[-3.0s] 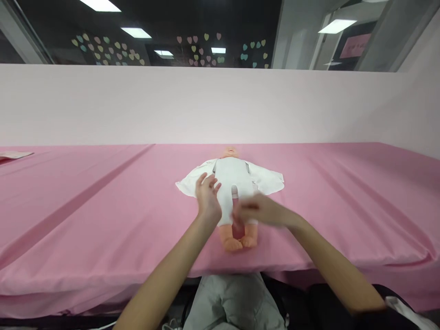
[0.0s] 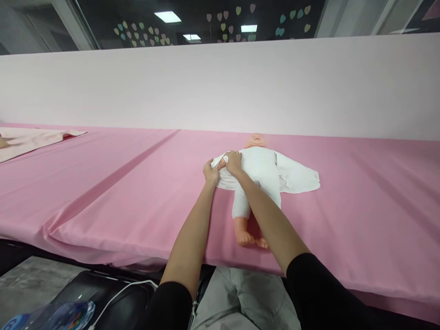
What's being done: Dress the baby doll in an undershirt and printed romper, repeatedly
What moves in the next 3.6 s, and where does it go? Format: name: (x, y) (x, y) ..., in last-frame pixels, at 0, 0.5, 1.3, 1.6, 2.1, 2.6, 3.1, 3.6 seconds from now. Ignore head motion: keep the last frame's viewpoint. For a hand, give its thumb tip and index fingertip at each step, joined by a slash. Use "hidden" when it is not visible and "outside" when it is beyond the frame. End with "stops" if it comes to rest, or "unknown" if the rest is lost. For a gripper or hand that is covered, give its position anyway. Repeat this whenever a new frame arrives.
white printed baby undershirt: (285, 176) (285, 176) (284, 177) (285, 177) (286, 177) (295, 175) stops
left hand: (215, 170)/(213, 159) (215, 170)/(209, 157) (218, 169)/(217, 159) (225, 165)/(218, 162) (204, 167)/(205, 161) (232, 163)/(230, 160) (247, 167)/(243, 169) (259, 172)/(257, 170)
right hand: (229, 160)/(224, 158) (229, 161)/(225, 156) (229, 160)/(223, 156) (228, 161)/(222, 153) (225, 162)/(222, 152) (229, 156)/(225, 153) (250, 154)/(257, 147) (263, 151)/(271, 155)

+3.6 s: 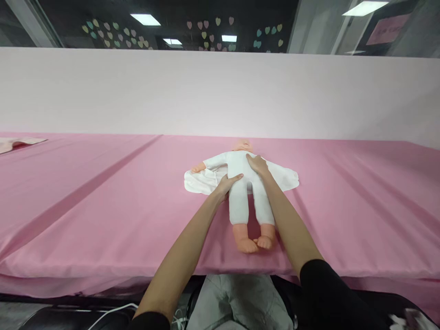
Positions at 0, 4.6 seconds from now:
baby doll: (245, 174) (188, 159)
white printed baby undershirt: (279, 177) (244, 181)
left hand: (244, 175)/(242, 173) (225, 181)/(228, 178)
right hand: (247, 154)/(255, 158) (243, 161)/(242, 157)

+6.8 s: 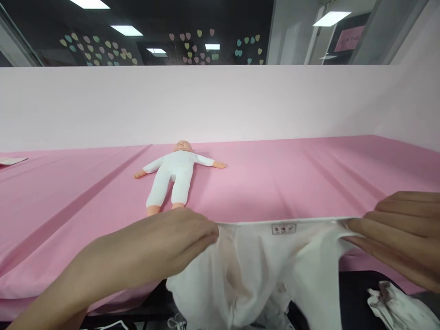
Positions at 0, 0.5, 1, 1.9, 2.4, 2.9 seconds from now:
white printed baby undershirt: hidden (275, 249) (265, 282) (271, 279) (274, 302) (249, 316)

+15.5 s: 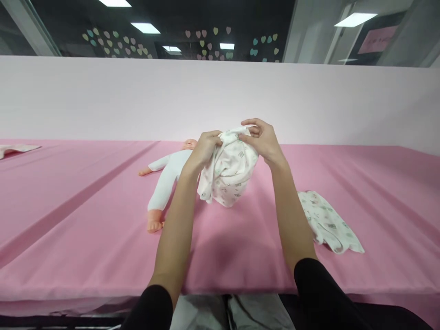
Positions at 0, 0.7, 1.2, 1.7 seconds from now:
white printed baby undershirt: (229, 168) (229, 171) (227, 175) (234, 160)
left hand: (220, 144)/(223, 144) (233, 137)/(231, 145) (227, 139)/(222, 147) (208, 132)/(208, 135)
right hand: (236, 136)/(240, 126) (230, 134)/(235, 148) (223, 146)/(228, 149) (258, 128)/(259, 131)

